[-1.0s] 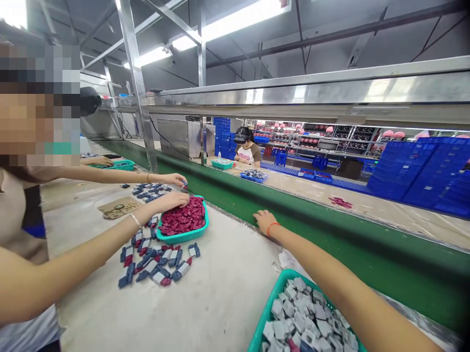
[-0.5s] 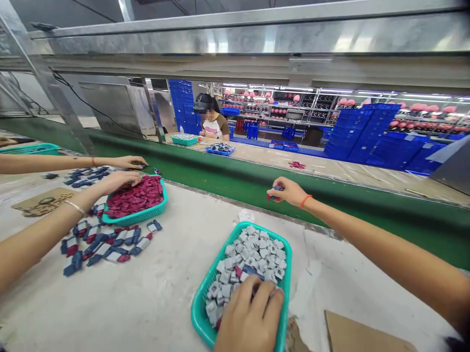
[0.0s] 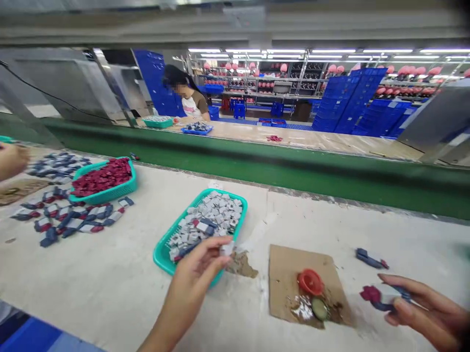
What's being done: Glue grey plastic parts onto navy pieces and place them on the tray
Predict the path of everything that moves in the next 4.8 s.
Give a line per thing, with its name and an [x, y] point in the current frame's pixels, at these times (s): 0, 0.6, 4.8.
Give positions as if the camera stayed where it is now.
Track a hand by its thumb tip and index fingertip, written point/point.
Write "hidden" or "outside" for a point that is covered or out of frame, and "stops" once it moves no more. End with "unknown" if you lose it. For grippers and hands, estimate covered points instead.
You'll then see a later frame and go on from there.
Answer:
navy piece with grey band and red tip: [385, 296] [370, 327] hidden
small grey plastic part: [228, 248] [285, 350] hidden
left hand: [224, 247]/[226, 238] outside/[285, 338] unknown
right hand: [383, 297]/[377, 285] [374, 337]/[373, 314] [203, 168]/[203, 163]

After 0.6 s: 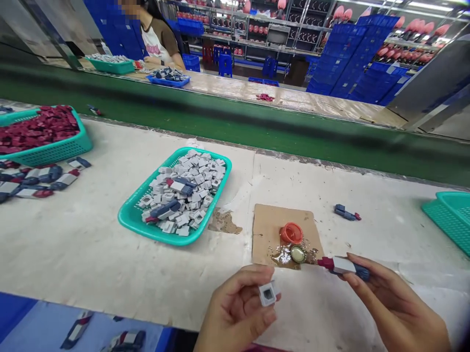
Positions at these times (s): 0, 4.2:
right hand: [346, 274]/[347, 257] [181, 126]/[180, 120]

